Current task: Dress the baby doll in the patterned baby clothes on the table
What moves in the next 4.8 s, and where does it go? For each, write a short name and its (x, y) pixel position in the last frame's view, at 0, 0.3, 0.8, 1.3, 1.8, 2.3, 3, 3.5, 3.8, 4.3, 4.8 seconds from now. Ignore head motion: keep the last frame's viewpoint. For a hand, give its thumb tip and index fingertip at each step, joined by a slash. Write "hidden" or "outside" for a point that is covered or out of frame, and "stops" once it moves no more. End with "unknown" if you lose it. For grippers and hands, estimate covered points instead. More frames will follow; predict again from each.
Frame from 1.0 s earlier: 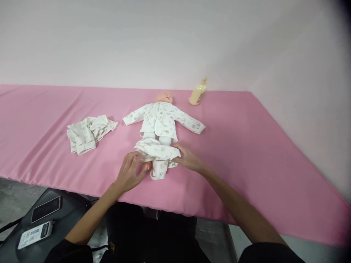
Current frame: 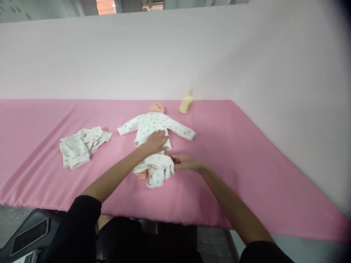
white patterned baby pants: (156, 167) (154, 167) (152, 161) (152, 160) (153, 159) (157, 159) stops
left hand: (165, 146)/(165, 141) (166, 143)/(168, 143) (169, 140)/(167, 142) (167, 138)/(167, 139) (167, 133)/(166, 136) (168, 136)/(167, 140) (145, 143)/(143, 140) (137, 138)/(136, 140) (138, 142)/(137, 143) (141, 143)/(141, 145) (137, 131)/(140, 128)
right hand: (172, 169)/(168, 165) (172, 172)/(170, 167) (172, 152)/(171, 155) (171, 149)/(167, 149) (169, 141)/(167, 142) (174, 136)/(172, 135) (168, 143)/(166, 139) (172, 145)/(168, 142) (173, 138)/(174, 140) (172, 139)/(170, 139) (173, 135)/(172, 135)

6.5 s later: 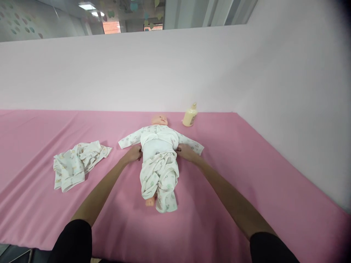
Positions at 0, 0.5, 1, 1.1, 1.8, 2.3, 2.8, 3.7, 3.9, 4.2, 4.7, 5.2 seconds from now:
white patterned baby pants: (160, 175) (160, 175) (160, 175) (159, 174) (154, 167) (154, 167) (153, 171) (156, 166) (157, 165) (158, 166) (157, 170) (157, 173)
left hand: (142, 156)/(142, 155) (141, 150)/(139, 151) (143, 169)/(140, 166) (141, 161)/(139, 160) (140, 152)/(137, 152) (140, 155)/(137, 152) (138, 186)/(142, 182) (147, 185)/(152, 183) (150, 190)/(153, 185) (152, 193)/(154, 187) stops
right hand: (175, 152)/(178, 154) (179, 147)/(182, 152) (174, 152)/(172, 152) (174, 153)/(173, 154) (172, 147)/(171, 148) (168, 147)/(168, 146) (136, 151)/(141, 147) (144, 139)/(147, 142) (148, 130)/(149, 134) (151, 128)/(151, 131) (145, 145)/(150, 144) (155, 147)/(156, 148)

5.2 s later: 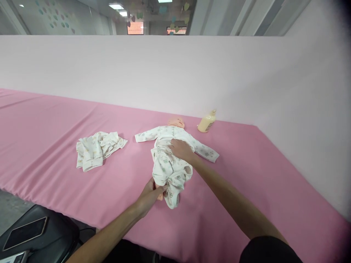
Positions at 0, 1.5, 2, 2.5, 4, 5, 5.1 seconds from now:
white patterned baby pants: (171, 169) (171, 165) (170, 163) (173, 162) (176, 162) (180, 164) (179, 166)
left hand: (166, 186)/(166, 181) (167, 187)/(168, 185) (167, 186)/(167, 184) (160, 180)/(156, 180) (190, 149)/(188, 147) (188, 142)/(190, 140) (191, 149)/(193, 147)
right hand: (171, 145)/(172, 146) (165, 135)/(165, 135) (166, 135)/(169, 131) (193, 150)/(193, 148) (193, 154)/(193, 154) unknown

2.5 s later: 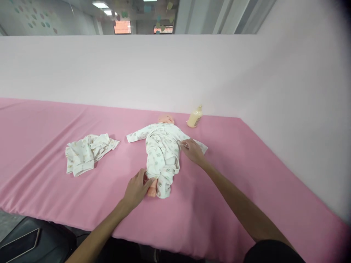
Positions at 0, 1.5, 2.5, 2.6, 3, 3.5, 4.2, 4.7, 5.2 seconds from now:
left hand: (151, 177)/(148, 178) (179, 145)/(177, 143) (177, 138)/(178, 137) (179, 145)/(182, 143) (182, 147)/(182, 144) (176, 143)/(176, 139) (174, 140)/(174, 139) (167, 135)/(168, 134) (169, 135)/(169, 135)

